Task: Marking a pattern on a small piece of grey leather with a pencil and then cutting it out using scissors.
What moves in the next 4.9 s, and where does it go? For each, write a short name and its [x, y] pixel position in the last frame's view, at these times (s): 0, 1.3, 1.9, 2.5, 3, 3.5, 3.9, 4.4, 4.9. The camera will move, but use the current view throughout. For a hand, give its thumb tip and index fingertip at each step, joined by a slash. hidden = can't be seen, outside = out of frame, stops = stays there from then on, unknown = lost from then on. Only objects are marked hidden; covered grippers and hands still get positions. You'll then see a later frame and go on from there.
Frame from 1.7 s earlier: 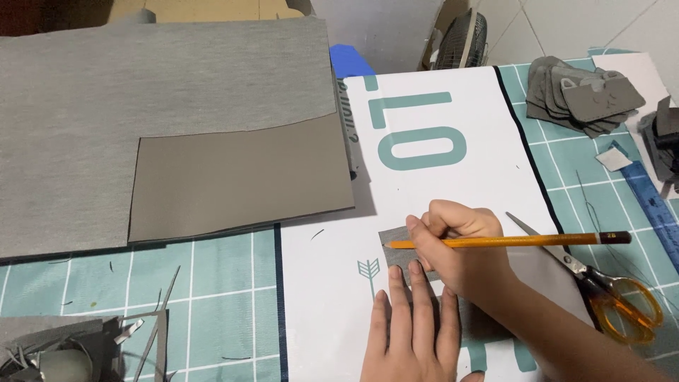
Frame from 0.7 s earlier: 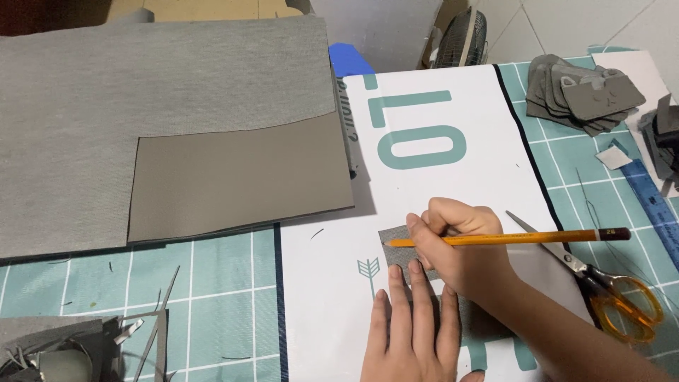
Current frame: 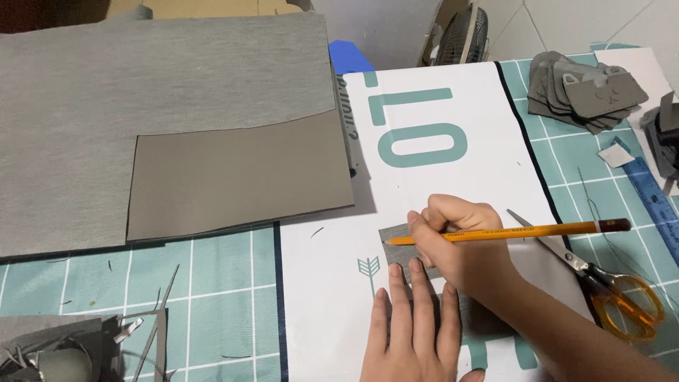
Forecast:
orange pencil: [507, 233] [508, 232] [512, 233] [508, 231] [509, 231] [510, 230] [517, 233] [532, 235] [529, 235]
left hand: [493, 367]/[446, 286] [494, 367]/[446, 286] [495, 367]/[447, 283] [495, 368]/[449, 284] [494, 368]/[449, 283] [496, 364]/[449, 281] [497, 365]/[450, 280] [496, 366]/[450, 283] [498, 360]/[436, 275]
right hand: [410, 218]/[449, 242] [412, 217]/[450, 241] [416, 216]/[454, 241] [412, 217]/[449, 242] [414, 212]/[450, 237] [414, 209]/[445, 237] [422, 208]/[453, 238] [433, 203]/[468, 233] [404, 214]/[440, 239]

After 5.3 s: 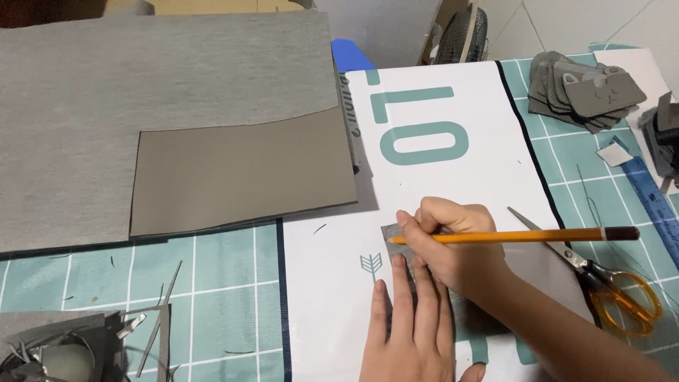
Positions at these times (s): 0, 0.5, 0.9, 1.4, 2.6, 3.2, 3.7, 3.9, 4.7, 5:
orange pencil: [512, 237] [512, 234] [518, 241] [533, 229] [530, 235] [543, 234] [558, 210] [582, 194] [550, 281] [551, 283]
left hand: [494, 359]/[439, 275] [493, 361]/[440, 274] [494, 361]/[439, 275] [495, 356]/[435, 274] [494, 357]/[437, 272] [496, 358]/[437, 273] [493, 356]/[440, 275] [497, 359]/[441, 279] [444, 303]/[441, 275] [442, 303]/[440, 274]
right hand: [402, 221]/[439, 245] [402, 218]/[441, 243] [410, 219]/[447, 243] [421, 207]/[448, 240] [423, 205]/[450, 239] [436, 211]/[464, 238] [447, 200]/[473, 224] [465, 168]/[492, 190] [445, 237]/[476, 267] [447, 234]/[481, 265]

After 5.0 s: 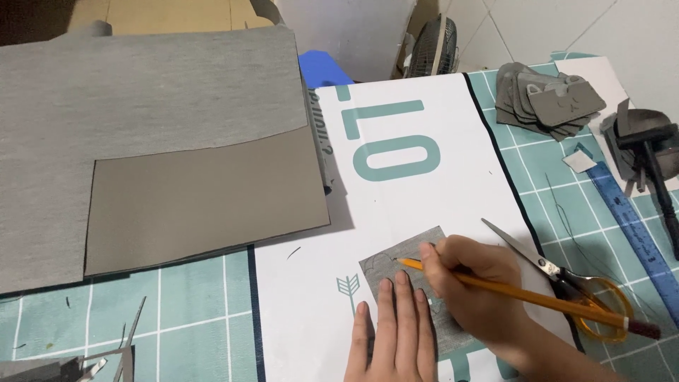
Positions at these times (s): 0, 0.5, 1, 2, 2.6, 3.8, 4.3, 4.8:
orange pencil: [526, 296] [538, 298] [553, 302] [576, 263] [567, 262] [571, 272] [579, 256] [576, 258]
small grey leather piece with pencil pattern: [411, 270] [411, 271] [412, 269] [410, 283] stops
left hand: [422, 322]/[419, 291] [422, 324]/[419, 293] [467, 363]/[417, 291] [485, 379]/[426, 290] stops
right hand: [423, 250]/[458, 281] [440, 241]/[455, 282] [456, 236]/[471, 278] [452, 231]/[476, 274] [443, 233]/[475, 270] [463, 231]/[481, 272] [475, 223]/[487, 262] [467, 227]/[487, 267]

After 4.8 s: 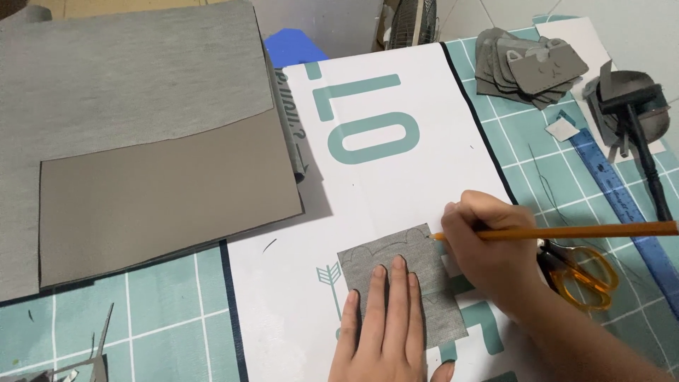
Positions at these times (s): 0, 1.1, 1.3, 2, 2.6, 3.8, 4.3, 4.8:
orange pencil: [560, 232] [559, 219] [561, 220] [561, 228] [526, 243] [541, 243] [542, 229] [471, 275]
small grey leather piece with pencil pattern: [392, 268] [391, 268] [391, 267] [387, 274] [377, 282] [376, 281] [375, 283] [370, 287]
left hand: [468, 360]/[412, 276] [465, 357]/[412, 276] [467, 357]/[413, 275] [467, 356]/[419, 272] [463, 351]/[411, 270] [465, 356]/[411, 269] [462, 362]/[413, 276] [411, 337]/[410, 309]
right hand: [449, 208]/[471, 247] [457, 207]/[472, 241] [451, 206]/[469, 242] [449, 207]/[468, 247] [425, 208]/[436, 240] [436, 216]/[469, 250] [444, 211]/[461, 249] [353, 267]/[390, 292]

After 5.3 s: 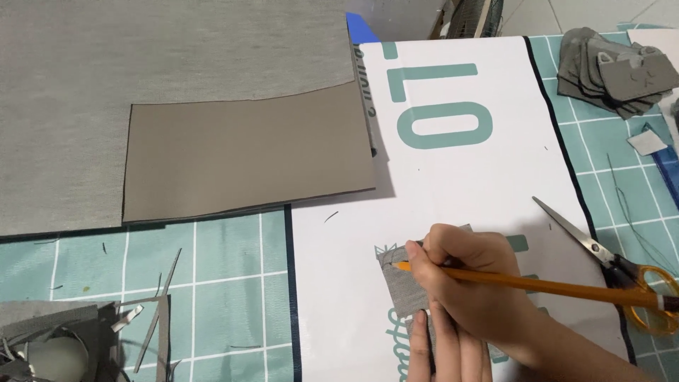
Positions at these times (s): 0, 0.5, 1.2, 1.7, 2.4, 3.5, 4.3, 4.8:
orange pencil: [539, 285] [536, 275] [607, 230] [582, 254] [566, 238] [526, 256] stops
small grey leather piece with pencil pattern: [433, 271] [433, 269] [436, 265] [433, 263] [442, 266] [459, 242] [453, 256] [429, 239]
orange-handled scissors: [620, 267] [620, 267] [620, 267] [620, 267] [620, 267] [620, 267] [672, 259] [639, 173]
left hand: [470, 324]/[470, 295] [468, 322]/[468, 294] [476, 325]/[474, 295] [482, 329]/[480, 296] [482, 313]/[479, 307] [449, 268]/[444, 221] [450, 265]/[399, 186] [473, 274]/[446, 230]
right hand: [413, 250]/[456, 277] [404, 254]/[454, 276] [483, 193]/[501, 229] [469, 201]/[485, 208] [525, 174]/[528, 176] [649, 256]/[640, 245] [663, 297]/[661, 294] [495, 247]/[526, 224]

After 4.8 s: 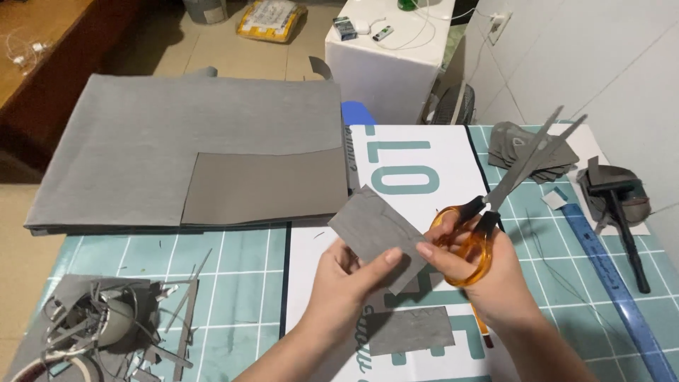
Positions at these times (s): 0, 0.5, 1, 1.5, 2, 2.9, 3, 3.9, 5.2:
small grey leather piece with pencil pattern: [380, 238] [326, 217] [327, 221] [334, 225] [340, 224] [333, 213] [333, 211] [335, 197] [346, 201]
orange-handled scissors: [494, 204] [404, 272] [409, 285] [413, 282] [412, 277] [409, 283] [409, 285] [397, 292] [399, 277]
left hand: [397, 250]/[390, 233] [355, 223]/[347, 241] [361, 226]/[353, 245] [369, 231]/[362, 245] [373, 228]/[372, 238] [360, 224]/[356, 229] [359, 224]/[356, 223] [337, 206]/[339, 209] [351, 215]/[352, 210]
right hand: [423, 248]/[440, 233] [406, 306]/[400, 313] [415, 332]/[412, 336] [412, 319]/[405, 333] [414, 309]/[404, 331] [421, 332]/[414, 341] [425, 339]/[416, 342] [406, 318]/[407, 346] [409, 317]/[408, 332]

